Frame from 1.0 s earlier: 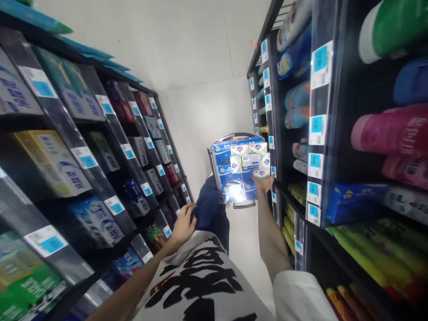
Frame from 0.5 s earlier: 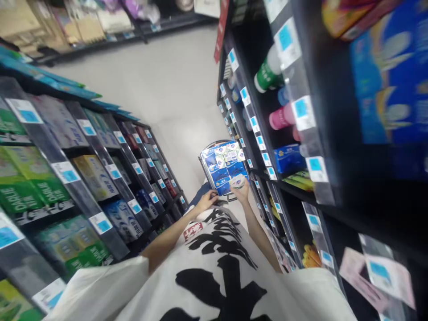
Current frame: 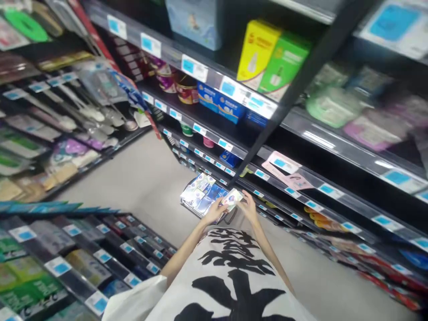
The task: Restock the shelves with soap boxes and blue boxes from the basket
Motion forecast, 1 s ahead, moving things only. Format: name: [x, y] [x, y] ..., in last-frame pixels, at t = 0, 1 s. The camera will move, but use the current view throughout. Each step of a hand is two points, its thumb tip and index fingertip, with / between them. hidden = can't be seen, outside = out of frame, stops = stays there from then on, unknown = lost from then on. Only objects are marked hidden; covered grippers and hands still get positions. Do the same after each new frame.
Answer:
white and purple soap box: [232, 199] [234, 216]
left hand: [229, 205]/[227, 199] [242, 232]/[243, 225]
right hand: [236, 202]/[240, 193] [261, 212]/[258, 207]

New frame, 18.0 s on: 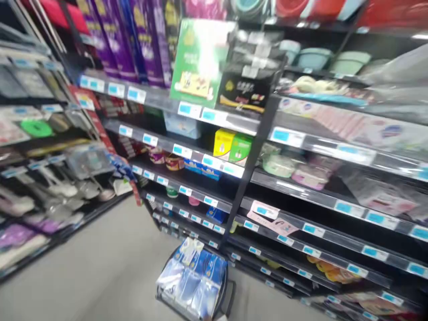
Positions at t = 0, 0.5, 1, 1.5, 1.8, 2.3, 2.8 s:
white and green soap box: hidden [254, 313] outside outside outside [254, 299] [260, 319]

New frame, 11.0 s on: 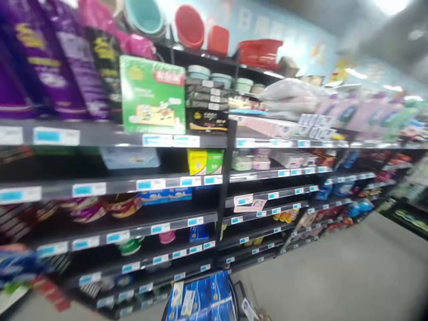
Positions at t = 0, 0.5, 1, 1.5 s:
white and green soap box: hidden hidden [282, 277] [303, 264]

